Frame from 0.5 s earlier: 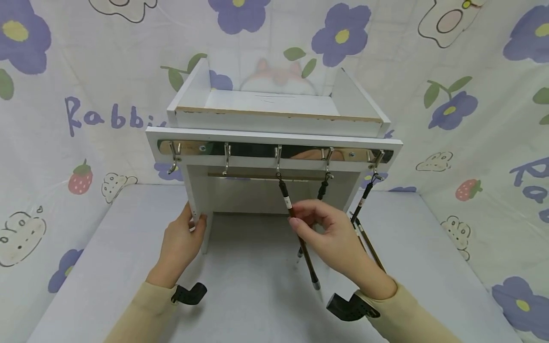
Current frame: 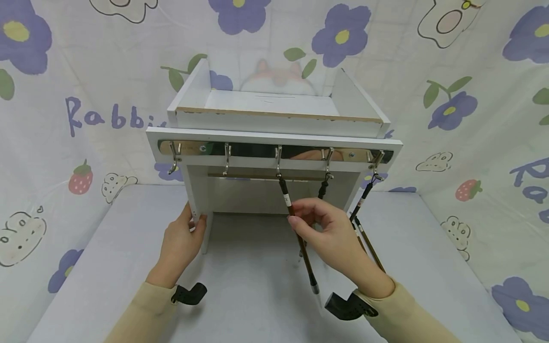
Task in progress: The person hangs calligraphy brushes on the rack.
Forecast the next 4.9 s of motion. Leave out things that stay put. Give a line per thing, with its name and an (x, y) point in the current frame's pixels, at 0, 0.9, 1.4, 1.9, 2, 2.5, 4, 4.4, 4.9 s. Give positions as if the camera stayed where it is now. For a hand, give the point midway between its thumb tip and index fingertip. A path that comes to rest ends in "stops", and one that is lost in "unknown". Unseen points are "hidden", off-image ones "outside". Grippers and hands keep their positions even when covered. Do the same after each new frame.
reddish-brown calligraphy brush: (300, 240) (288, 236) (274, 228) (271, 228) (272, 228) (271, 223) stops
right hand: (294, 211) (287, 213) (279, 210) (277, 208) (278, 208) (291, 211) (362, 229) (361, 229) (365, 226)

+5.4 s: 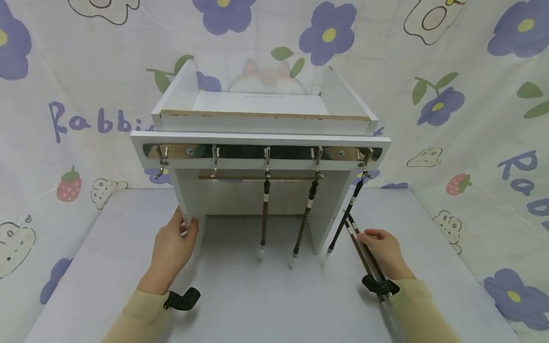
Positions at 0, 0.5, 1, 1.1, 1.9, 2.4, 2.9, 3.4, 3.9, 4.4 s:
dark brown calligraphy brush: (373, 260) (373, 259) (375, 258) (376, 257) (394, 244) (395, 233) (394, 229) (376, 228) (347, 229) (315, 236)
right hand: (358, 227) (357, 229) (358, 229) (359, 229) (381, 211) (387, 202) (390, 200) (369, 202) (342, 207) (309, 213)

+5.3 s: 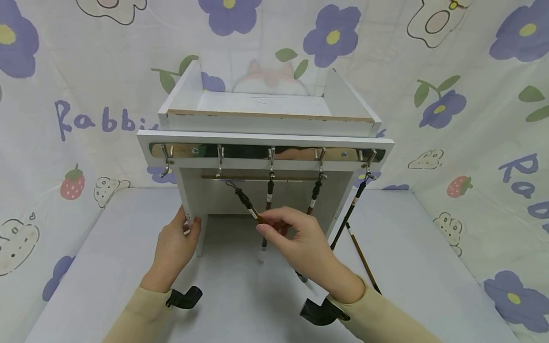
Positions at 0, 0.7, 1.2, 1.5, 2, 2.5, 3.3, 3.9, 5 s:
dark brown calligraphy brush: (274, 235) (264, 231) (261, 231) (262, 231) (262, 233) (242, 237) (224, 225) stops
right hand: (266, 220) (254, 213) (252, 211) (254, 211) (254, 214) (242, 216) (231, 211) (246, 218) (333, 227)

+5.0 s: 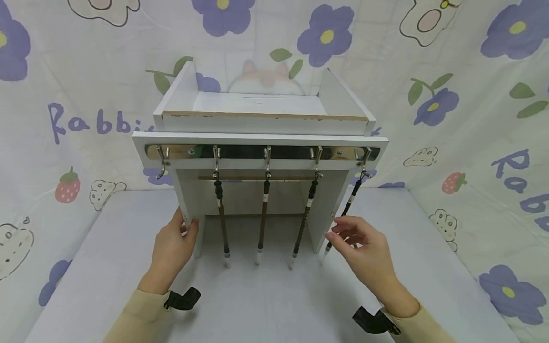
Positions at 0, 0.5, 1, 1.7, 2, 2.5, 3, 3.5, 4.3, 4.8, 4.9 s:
right hand: (330, 225) (347, 225) (352, 224) (351, 223) (349, 228) (348, 229) (348, 231) (348, 231) (355, 223) (361, 214) (361, 213)

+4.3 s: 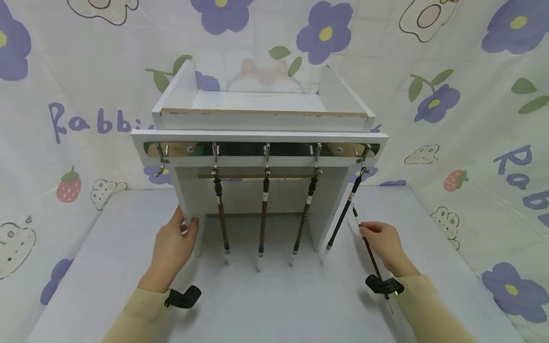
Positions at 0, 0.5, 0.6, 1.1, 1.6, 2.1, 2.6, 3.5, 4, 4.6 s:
slim brown calligraphy brush: (372, 257) (368, 248) (368, 248) (368, 238) (375, 227) (358, 226) (323, 231) (281, 229) (245, 230) (212, 230)
right hand: (356, 222) (361, 212) (362, 211) (368, 202) (380, 197) (361, 200) (319, 205) (260, 209) (234, 209) (202, 203)

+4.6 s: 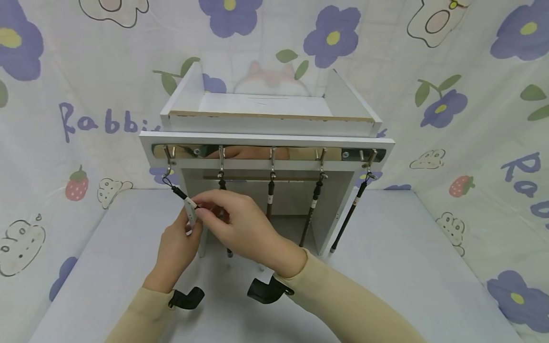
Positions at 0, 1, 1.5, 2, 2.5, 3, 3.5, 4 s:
slim brown calligraphy brush: (219, 233) (224, 233) (226, 231) (223, 226) (220, 223) (204, 230) (197, 228) (187, 220)
right hand: (207, 205) (208, 203) (227, 220) (243, 235) (239, 232) (225, 244) (222, 241) (239, 247)

